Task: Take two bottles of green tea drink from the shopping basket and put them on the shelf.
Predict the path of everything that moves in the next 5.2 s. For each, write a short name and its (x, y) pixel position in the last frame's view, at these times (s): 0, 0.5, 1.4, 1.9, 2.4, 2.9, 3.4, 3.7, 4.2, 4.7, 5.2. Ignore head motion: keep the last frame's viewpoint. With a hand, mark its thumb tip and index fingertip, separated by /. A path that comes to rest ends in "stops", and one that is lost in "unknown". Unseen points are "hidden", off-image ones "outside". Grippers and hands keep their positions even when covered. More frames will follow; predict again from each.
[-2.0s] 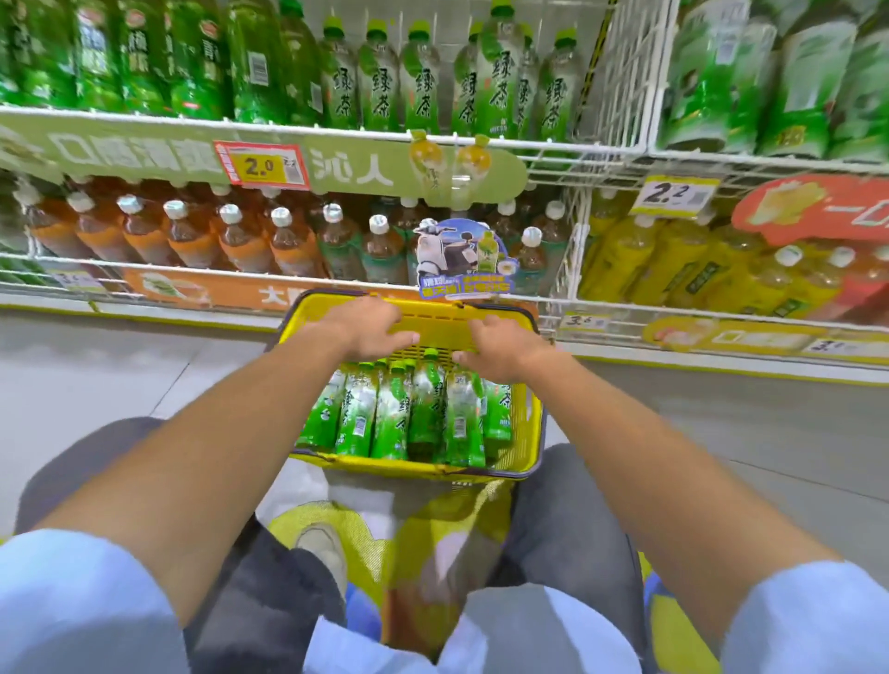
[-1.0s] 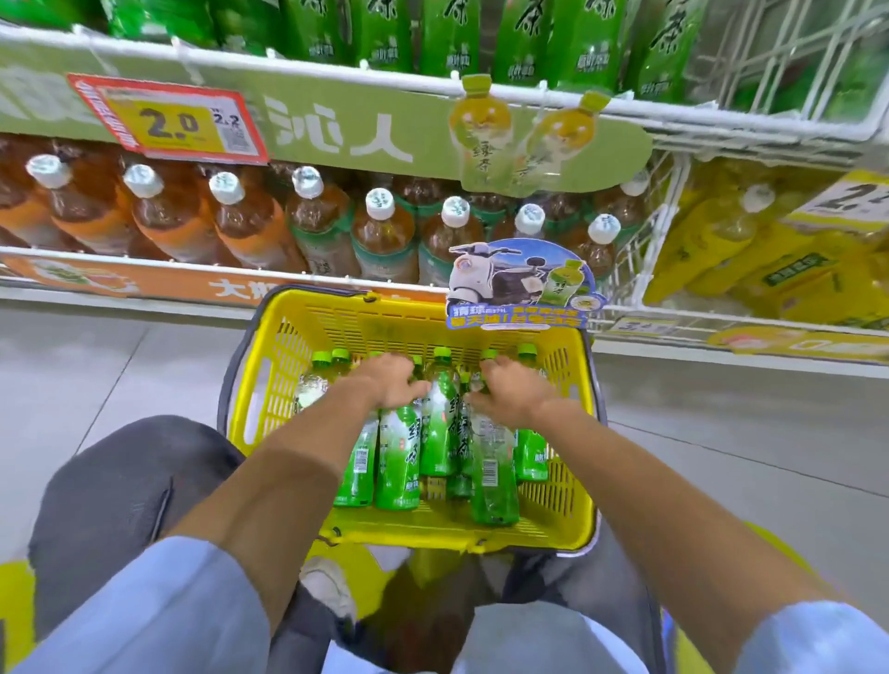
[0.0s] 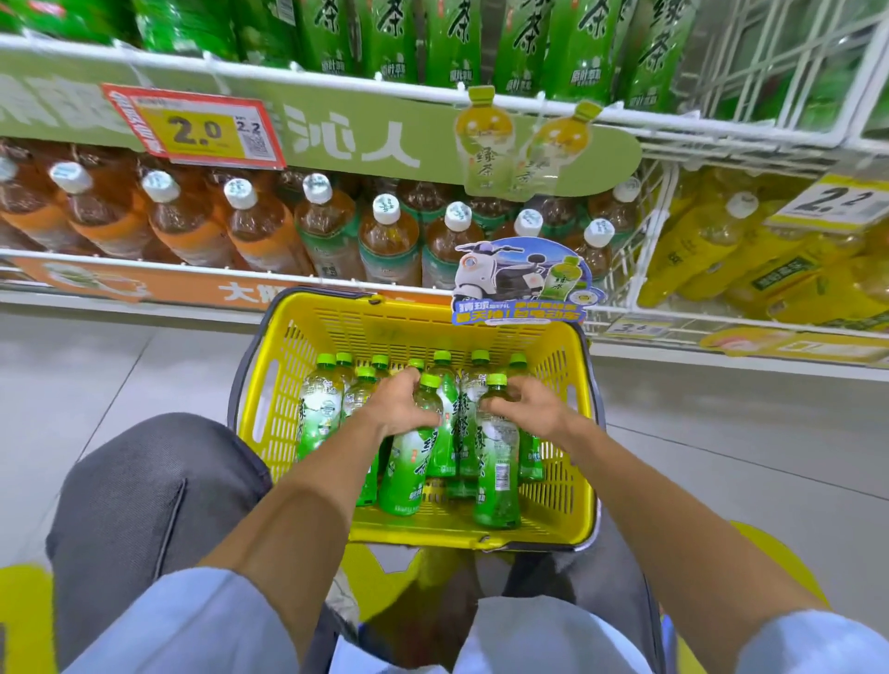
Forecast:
green tea bottle: (411, 453) (429, 445) (547, 373) hidden outside outside outside outside outside outside outside
green tea bottle: (497, 456) (494, 443) (683, 394) hidden outside outside outside outside outside outside outside
left hand: (442, 423)/(421, 392) (458, 419)/(430, 360) (562, 274)/(531, 127) outside outside outside outside outside outside outside outside
right hand: (481, 404)/(506, 380) (469, 404)/(497, 361) (635, 297)/(637, 205) outside outside outside outside outside outside outside outside

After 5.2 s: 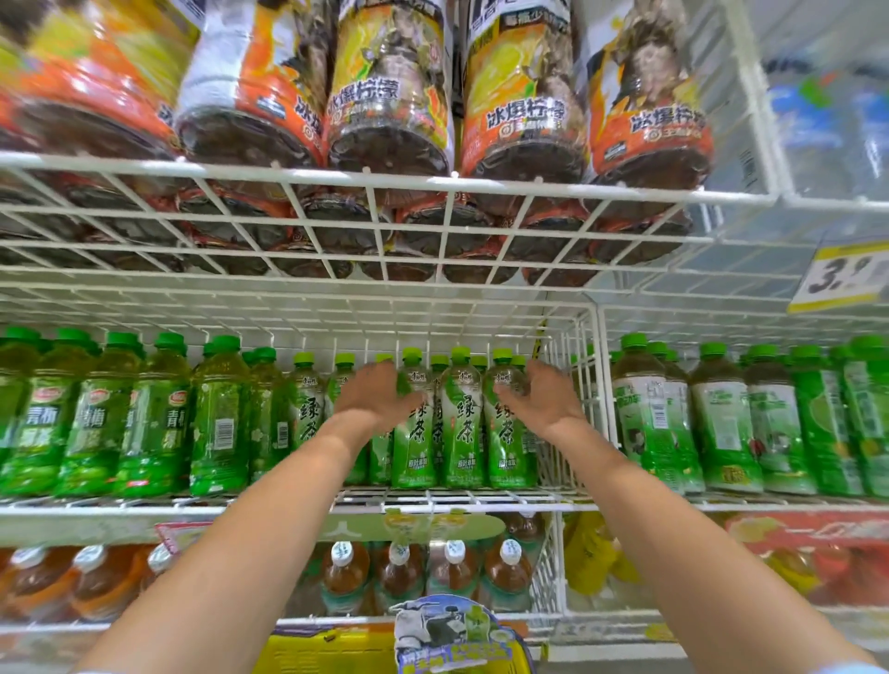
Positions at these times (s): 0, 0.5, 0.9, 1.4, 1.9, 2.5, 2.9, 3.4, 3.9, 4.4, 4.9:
green tea bottle: outside outside outside outside outside outside outside outside outside outside (257, 499)
green tea bottle: outside outside outside outside outside outside outside outside outside outside (297, 542)
left hand: (427, 395)/(398, 385) (456, 450)/(426, 407) (423, 540)/(389, 481) outside/(218, 673) outside outside outside outside outside outside/(230, 628) (267, 434)/(252, 397)
right hand: (493, 387)/(526, 363) (489, 450)/(503, 388) (464, 536)/(479, 459) outside/(323, 632) outside outside outside outside outside outside/(308, 593) (287, 484)/(342, 388)

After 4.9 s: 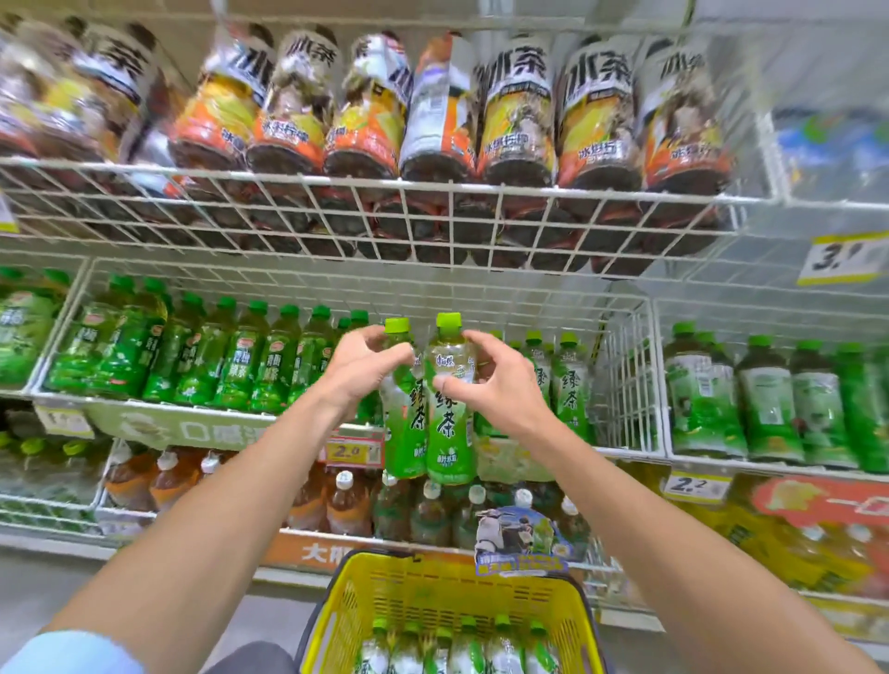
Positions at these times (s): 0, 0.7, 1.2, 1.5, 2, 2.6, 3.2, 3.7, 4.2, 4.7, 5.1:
green tea bottle: (403, 403) (410, 364) (409, 352) (405, 361) (413, 366) (415, 365) (420, 379) stops
green tea bottle: (450, 403) (457, 370) (451, 357) (443, 371) (450, 379) stops
left hand: (416, 357)/(401, 337) (429, 324)/(424, 321) (431, 327)/(408, 309) (425, 340)/(403, 322) (430, 347)/(421, 347) (430, 348)/(407, 349) (429, 343)/(409, 350) (469, 354)/(436, 354) (498, 415)/(459, 406) (415, 522)/(380, 524) (398, 624)/(373, 619)
right hand: (434, 381)/(462, 332) (445, 349)/(473, 311) (436, 331)/(467, 307) (430, 343)/(458, 327) (437, 351)/(459, 332) (437, 357)/(455, 352) (444, 341)/(460, 337) (483, 371)/(499, 344) (531, 427)/(541, 388) (433, 536)/(445, 501) (426, 649)/(447, 623)

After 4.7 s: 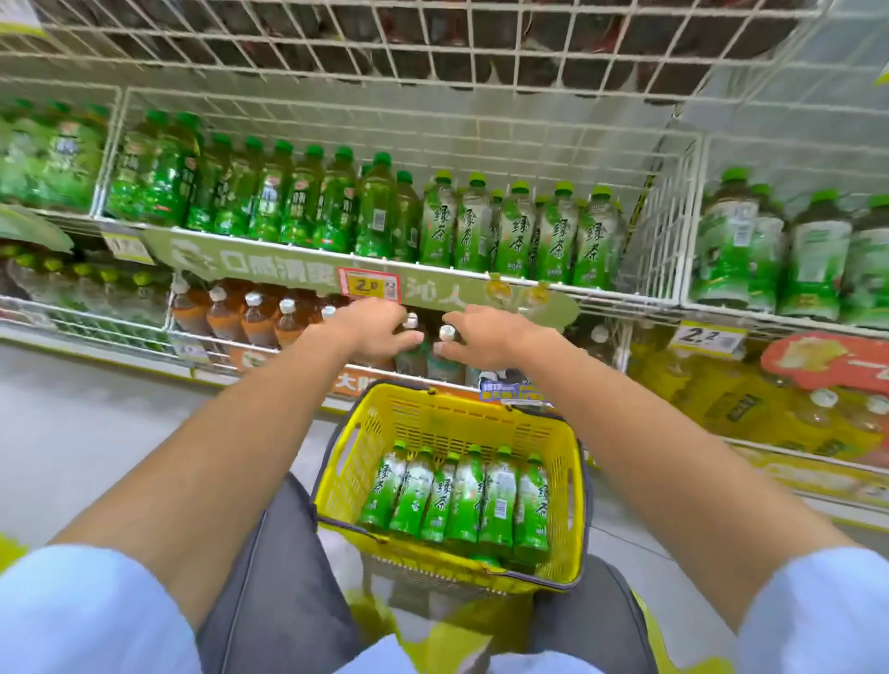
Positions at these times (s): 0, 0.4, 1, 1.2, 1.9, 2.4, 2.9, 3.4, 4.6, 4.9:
green tea bottle: (467, 499) (467, 499) (467, 499) (467, 499) (458, 519) (456, 514) (458, 491) (489, 405) (545, 196) (511, 189)
green tea bottle: (499, 503) (499, 503) (499, 503) (499, 503) (489, 522) (488, 522) (494, 488) (538, 407) (594, 197) (556, 188)
left hand: (420, 336)/(391, 338) (409, 430)/(390, 427) (473, 455)/(451, 458) (479, 463)/(461, 456) (470, 490)/(454, 481) (473, 489)/(459, 473) (473, 460)/(456, 434) (510, 378)/(493, 348) (569, 183)/(538, 146) (534, 174)/(504, 143)
right hand: (435, 347)/(452, 326) (431, 448)/(452, 437) (489, 461)/(513, 460) (487, 463)/(511, 463) (475, 490)/(507, 488) (473, 502)/(504, 477) (483, 482)/(503, 446) (525, 401)/(540, 355) (575, 195)/(615, 156) (536, 187)/(571, 172)

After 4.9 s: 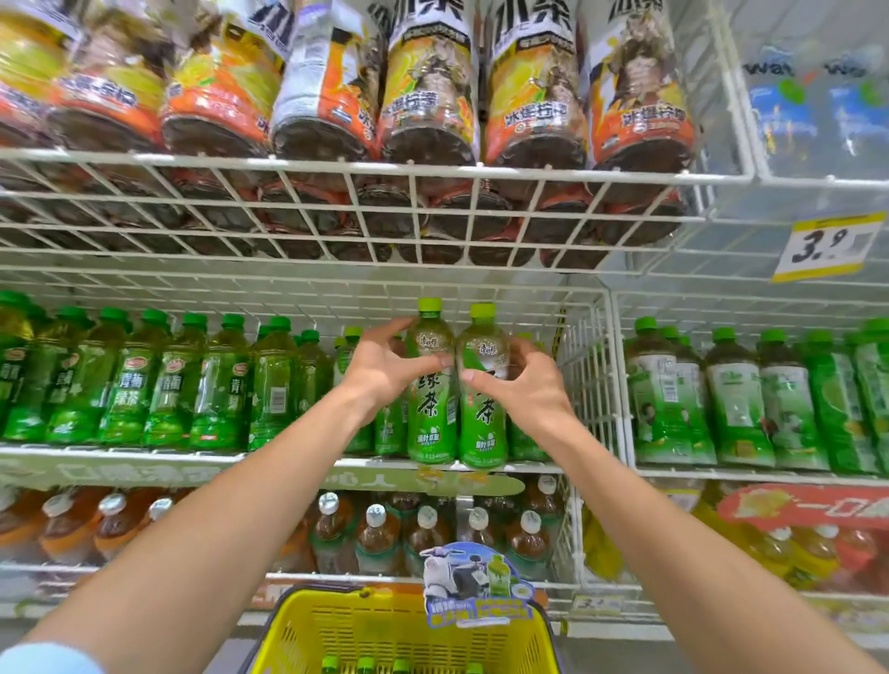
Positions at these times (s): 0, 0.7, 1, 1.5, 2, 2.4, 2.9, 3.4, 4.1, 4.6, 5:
green tea bottle: (431, 385) (313, 381) (316, 387) (318, 388) (315, 388) (316, 400) stops
green tea bottle: (482, 389) (367, 384) (362, 388) stops
left hand: (454, 357)/(417, 317) (346, 349)/(314, 323) (338, 353)/(314, 333) (339, 352)/(313, 342) (337, 353)/(311, 357) (324, 325)/(290, 346) (380, 365)/(352, 348) (461, 468)/(422, 427) outside/(363, 638) (436, 639)/(395, 622) (450, 665)/(416, 630)
right hand: (458, 372)/(492, 342) (337, 359)/(385, 342) (343, 361)/(371, 356) (335, 361)/(376, 355) (344, 363)/(382, 350) (353, 352)/(388, 350) (397, 378)/(429, 346) (498, 468)/(515, 412) (439, 650)/(453, 598) (494, 657)/(496, 589) outside/(486, 626)

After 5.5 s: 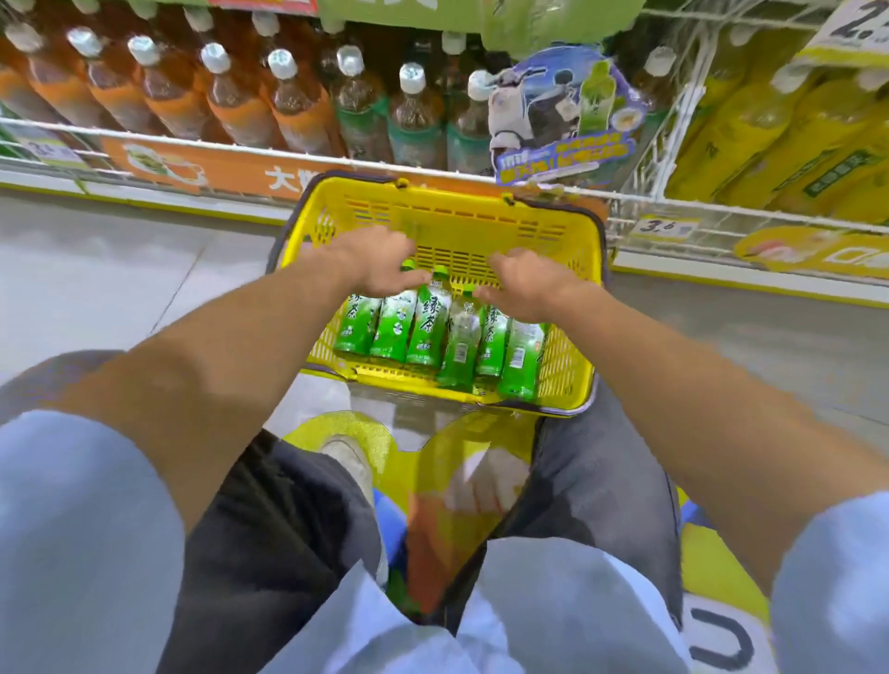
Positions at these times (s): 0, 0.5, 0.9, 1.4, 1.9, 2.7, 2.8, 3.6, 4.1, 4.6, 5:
green tea bottle: (431, 320) (431, 320) (431, 320) (426, 333) (424, 335) (405, 288) (411, 270) outside outside outside outside
green tea bottle: (461, 341) (461, 341) (461, 341) (460, 337) (460, 339) (461, 296) (468, 281) outside outside outside outside
left hand: (428, 276)/(398, 262) (437, 280)/(411, 278) (445, 288)/(421, 292) (445, 307)/(427, 288) (442, 316)/(421, 289) (424, 275)/(402, 211) (440, 258)/(413, 185) outside outside outside outside
right hand: (478, 290)/(500, 271) (451, 293)/(476, 287) (453, 300)/(476, 304) (454, 308)/(477, 302) (446, 314)/(479, 298) (447, 293)/(465, 242) (457, 277)/(478, 224) outside outside outside outside

